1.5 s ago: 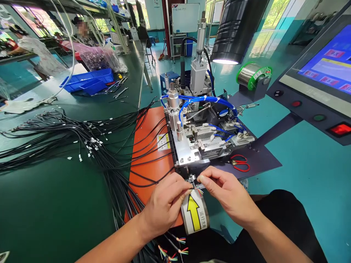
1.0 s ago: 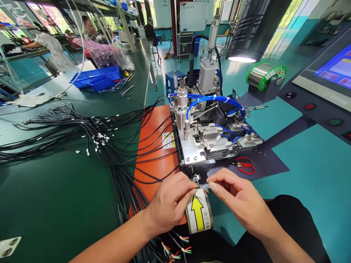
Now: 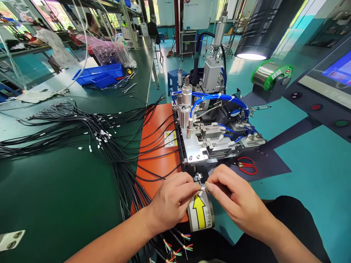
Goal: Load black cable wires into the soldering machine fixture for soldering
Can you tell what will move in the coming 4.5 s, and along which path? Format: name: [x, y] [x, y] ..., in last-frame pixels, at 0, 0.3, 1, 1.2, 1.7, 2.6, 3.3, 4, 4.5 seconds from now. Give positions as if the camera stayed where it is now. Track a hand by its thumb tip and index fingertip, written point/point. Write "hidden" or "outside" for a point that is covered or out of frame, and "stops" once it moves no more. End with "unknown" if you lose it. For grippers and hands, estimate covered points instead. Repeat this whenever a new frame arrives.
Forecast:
black cable with colored wire ends: [201, 188] [202, 187] [200, 184] [200, 184] [199, 184] [197, 182] [199, 177] stops
left hand: [196, 192]/[204, 191] [194, 188]/[202, 191] [196, 188]/[201, 189] [196, 188]/[201, 189] [196, 188]/[200, 189] [195, 187]/[200, 186] [189, 183]/[200, 178] stops
right hand: [210, 184]/[212, 193] [207, 180]/[208, 191] [210, 183]/[206, 188] [207, 182]/[205, 187] [206, 179]/[205, 186] [205, 177]/[204, 185] [205, 171]/[205, 180] stops

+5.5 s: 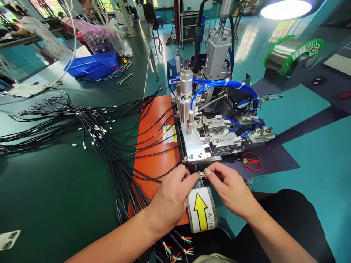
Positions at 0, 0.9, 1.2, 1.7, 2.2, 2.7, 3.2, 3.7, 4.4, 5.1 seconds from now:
black cable with colored wire ends: [200, 175] [201, 176] [201, 176] [202, 176] [202, 176] [202, 176] [203, 176] [203, 175] [196, 176] [191, 177]
left hand: [190, 184]/[201, 179] [192, 184]/[201, 179] [192, 184]/[201, 179] [192, 185]/[200, 179] [193, 185]/[200, 180] [190, 185]/[201, 179] [191, 185]/[201, 179] [192, 185]/[201, 179] [186, 184]/[193, 181] [179, 193]/[193, 183]
right hand: [207, 170]/[207, 180] [207, 175]/[207, 182] [206, 174]/[207, 182] [205, 173]/[207, 179] [207, 171]/[207, 176] [205, 170]/[206, 178] [207, 175]/[208, 183] [206, 175]/[208, 183] [205, 170]/[205, 180] [192, 217]/[190, 223]

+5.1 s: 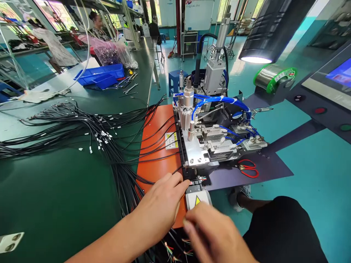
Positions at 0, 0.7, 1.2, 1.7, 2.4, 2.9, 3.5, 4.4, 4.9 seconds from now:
black cable with colored wire ends: [191, 182] [171, 172] stops
black cable with colored wire ends: hidden [170, 230] [205, 196] [207, 190] [205, 186] stops
left hand: [180, 195]/[193, 186] [143, 209]/[157, 215] [200, 199]/[204, 200] [202, 194]/[204, 198] [200, 189]/[200, 198] [201, 192]/[200, 199] [202, 194]/[202, 197] [201, 192]/[200, 198] [202, 194]/[200, 200]
right hand: [192, 217]/[190, 223] [182, 237]/[182, 242] [211, 198]/[208, 194] [219, 197]/[219, 185] [218, 192]/[214, 189] [217, 189]/[214, 191] [223, 181]/[221, 188] [218, 194]/[211, 186] [217, 192]/[211, 190]

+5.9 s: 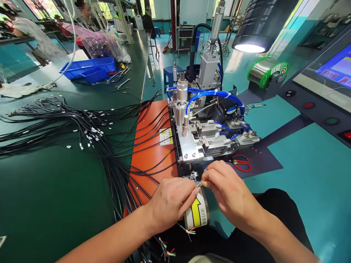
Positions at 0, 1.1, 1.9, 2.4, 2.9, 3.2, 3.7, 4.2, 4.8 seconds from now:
black cable with colored wire ends: [199, 185] [200, 185] [199, 182] [196, 179] [196, 180] [197, 180] [198, 182] [199, 182] [194, 179]
left hand: [197, 192]/[194, 199] [197, 190]/[194, 199] [195, 188]/[193, 195] [194, 184]/[191, 193] [194, 185]/[191, 194] [194, 185]/[192, 193] [195, 187]/[192, 195] [196, 189]/[194, 195] [185, 187]/[194, 183]
right hand: [207, 181]/[208, 190] [206, 179]/[206, 191] [209, 182]/[207, 185] [210, 196]/[205, 180] [204, 186]/[201, 188] [202, 186]/[200, 190] [204, 181]/[199, 179] [203, 180]/[202, 186] [202, 173]/[201, 181]

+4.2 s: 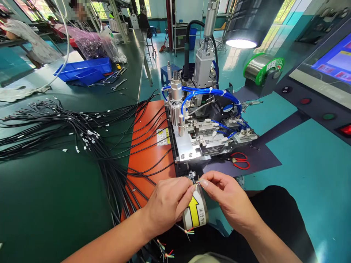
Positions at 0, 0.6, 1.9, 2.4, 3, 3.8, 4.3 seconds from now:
black cable with colored wire ends: [196, 183] [191, 179] [190, 173] stops
left hand: [193, 189]/[192, 195] [183, 187]/[192, 183] [180, 182]/[190, 176] [180, 182]/[190, 177] [181, 181]/[190, 178] stops
right hand: [201, 180]/[200, 186] [199, 173]/[199, 181] [198, 170]/[197, 177] [198, 170]/[197, 178] [203, 173]/[200, 173] [200, 172]/[199, 178] [200, 172]/[199, 178]

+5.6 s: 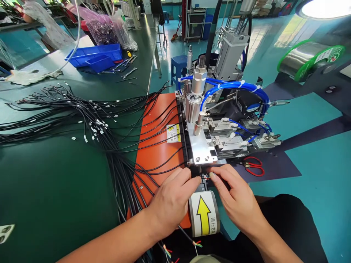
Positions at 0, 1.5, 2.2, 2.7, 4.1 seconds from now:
black cable with colored wire ends: [202, 178] [197, 181] [196, 184] hidden hidden
black cable with colored wire ends: [190, 240] [190, 240] [194, 232] [211, 188] [208, 184]
left hand: [191, 186]/[201, 185] [184, 180]/[194, 184] [188, 226]/[191, 228] [209, 190]/[212, 190] [206, 188]/[204, 194]
right hand: [214, 176]/[208, 174] [219, 178]/[216, 184] [208, 231]/[207, 241] [230, 195]/[228, 183] [215, 189]/[209, 192]

